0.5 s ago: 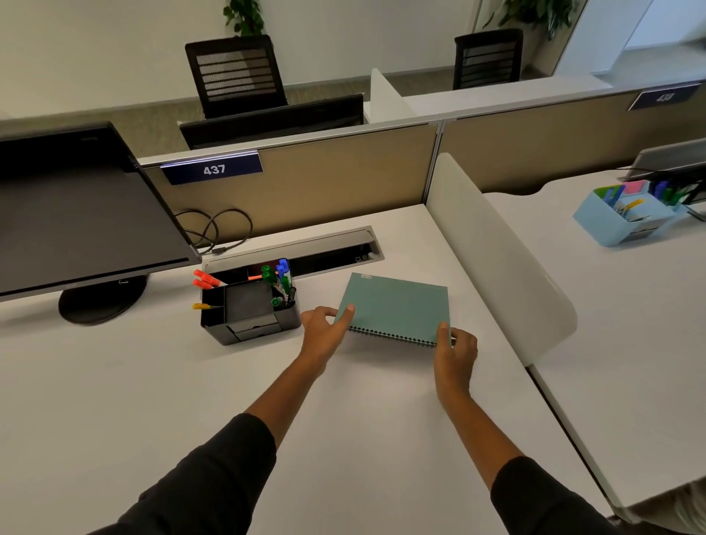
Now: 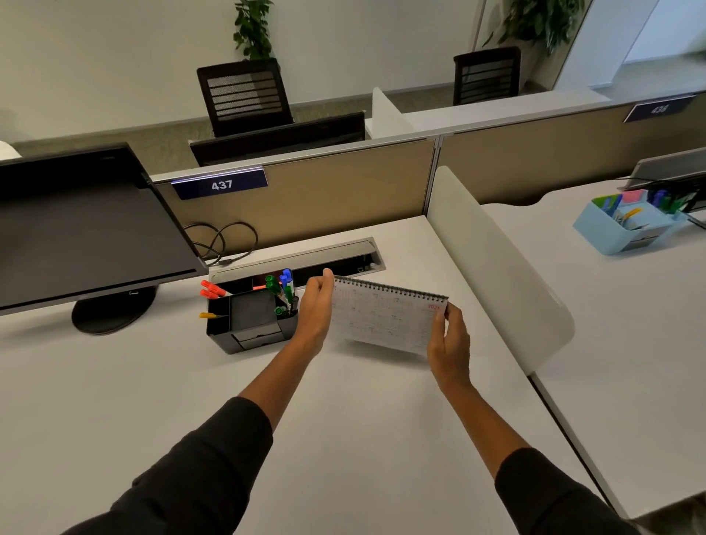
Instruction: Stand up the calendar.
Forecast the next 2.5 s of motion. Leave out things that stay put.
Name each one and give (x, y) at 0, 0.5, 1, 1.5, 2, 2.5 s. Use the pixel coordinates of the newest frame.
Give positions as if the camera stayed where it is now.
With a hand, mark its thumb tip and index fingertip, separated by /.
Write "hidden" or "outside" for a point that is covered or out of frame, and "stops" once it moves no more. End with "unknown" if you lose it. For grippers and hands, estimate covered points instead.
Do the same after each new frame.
left hand: (329, 272)/(338, 294) (329, 278)/(347, 281) (332, 297)/(344, 297) (335, 297)/(343, 295) (327, 298)/(341, 298) (328, 326)/(320, 314)
right hand: (441, 312)/(436, 305) (440, 321)/(436, 317) (431, 330)/(425, 333) (428, 330)/(424, 333) (425, 333)/(425, 334) (420, 351)/(438, 329)

